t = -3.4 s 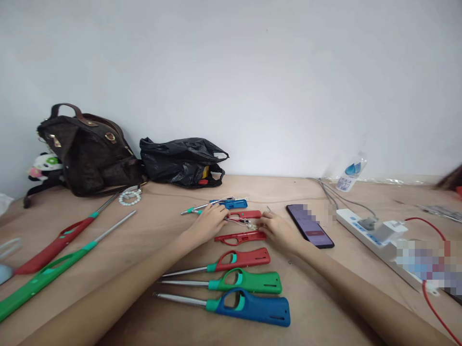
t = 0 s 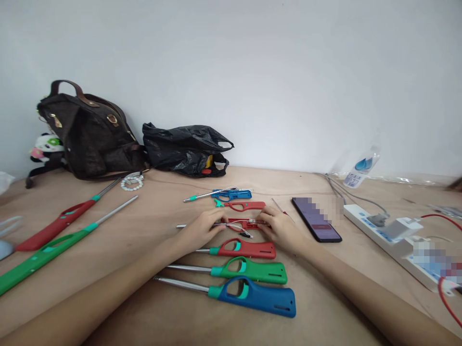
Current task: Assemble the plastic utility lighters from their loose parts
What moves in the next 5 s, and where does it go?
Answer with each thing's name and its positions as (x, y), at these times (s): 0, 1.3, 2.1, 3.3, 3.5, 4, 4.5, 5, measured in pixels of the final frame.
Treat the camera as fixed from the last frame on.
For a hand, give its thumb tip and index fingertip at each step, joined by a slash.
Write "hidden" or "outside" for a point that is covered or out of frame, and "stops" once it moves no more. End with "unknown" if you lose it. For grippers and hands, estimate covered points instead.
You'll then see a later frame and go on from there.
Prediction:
left hand: (225, 224)/(227, 227) (226, 226)/(228, 228) (228, 226)/(228, 228) (225, 221)/(232, 221) (225, 219)/(232, 221) (224, 220)/(236, 221) (224, 221)/(232, 224) (222, 223)/(229, 228)
right hand: (259, 224)/(254, 225) (262, 223)/(256, 227) (262, 223)/(257, 228) (250, 233)/(248, 232) (253, 234)/(247, 231) (254, 234)/(249, 234) stops

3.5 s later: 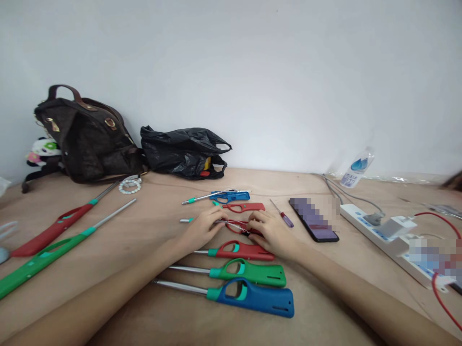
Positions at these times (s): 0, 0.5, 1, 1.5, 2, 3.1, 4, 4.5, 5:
left hand: (224, 221)/(231, 223) (222, 222)/(235, 223) (223, 223)/(231, 226) (221, 224)/(227, 230) (219, 223)/(232, 223) (220, 221)/(230, 224) (219, 225)/(226, 229) (218, 223)/(223, 230) (217, 225)/(222, 229)

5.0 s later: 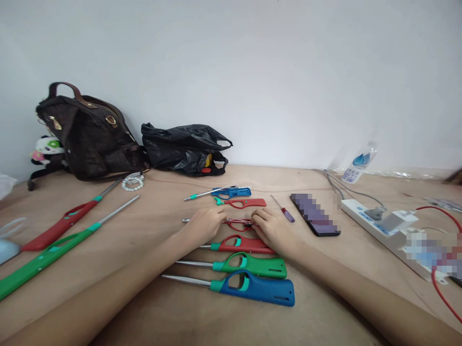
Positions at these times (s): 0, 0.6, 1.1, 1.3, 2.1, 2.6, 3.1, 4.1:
metal lighter nozzle with wired igniter assembly: (230, 221) (230, 220) (237, 222) stops
left hand: (219, 220)/(224, 224) (222, 220)/(227, 223) (230, 221)/(238, 227) (232, 222)/(242, 227) (234, 230)/(242, 226) (234, 227)/(246, 221) (230, 220)/(234, 227) (236, 225)/(239, 227)

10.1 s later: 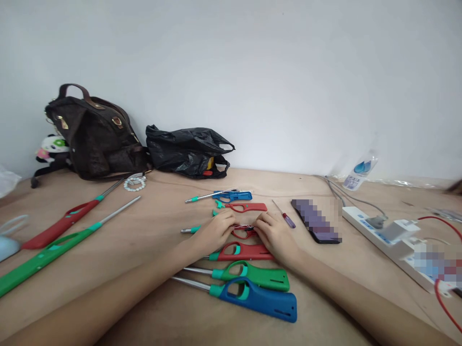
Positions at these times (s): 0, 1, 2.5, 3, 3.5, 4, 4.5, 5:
metal lighter nozzle with wired igniter assembly: (239, 227) (238, 227) (228, 227) (228, 228) (228, 227) (228, 227) (246, 226) (248, 227)
small teal lighter trigger: (215, 212) (215, 212) (221, 214) (220, 219) (221, 218) (220, 220) (242, 227) (242, 228)
left hand: (232, 226)/(240, 231) (231, 226)/(237, 234) (217, 217)/(225, 215) (218, 217)/(220, 223) (221, 218)/(221, 221) (218, 217)/(220, 221) (236, 221)/(240, 228) (236, 223)/(240, 230)

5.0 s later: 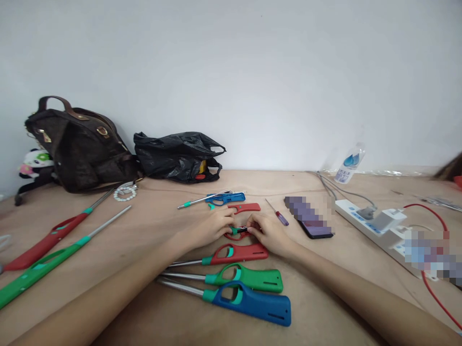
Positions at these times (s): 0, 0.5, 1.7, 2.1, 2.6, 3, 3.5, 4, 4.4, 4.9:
metal lighter nozzle with wired igniter assembly: (241, 230) (242, 229) (244, 228) (245, 228) (245, 228) (245, 229) (244, 230) (242, 229) (231, 231) (228, 232)
left hand: (229, 226)/(234, 233) (233, 229)/(237, 232) (237, 230)/(239, 232) (237, 227)/(239, 232) (239, 226)/(240, 230) (239, 228)/(237, 233) (239, 232)/(235, 235) (232, 236)/(237, 240) (221, 231)/(233, 230) (219, 230)/(226, 233)
right hand: (251, 229)/(250, 231) (251, 228)/(250, 231) (250, 226)/(249, 229) (250, 226)/(250, 229) (251, 225)/(250, 229) (251, 228)/(250, 230) (257, 233)/(252, 238) (256, 235)/(249, 240) (253, 233)/(247, 236) (247, 237)/(242, 237)

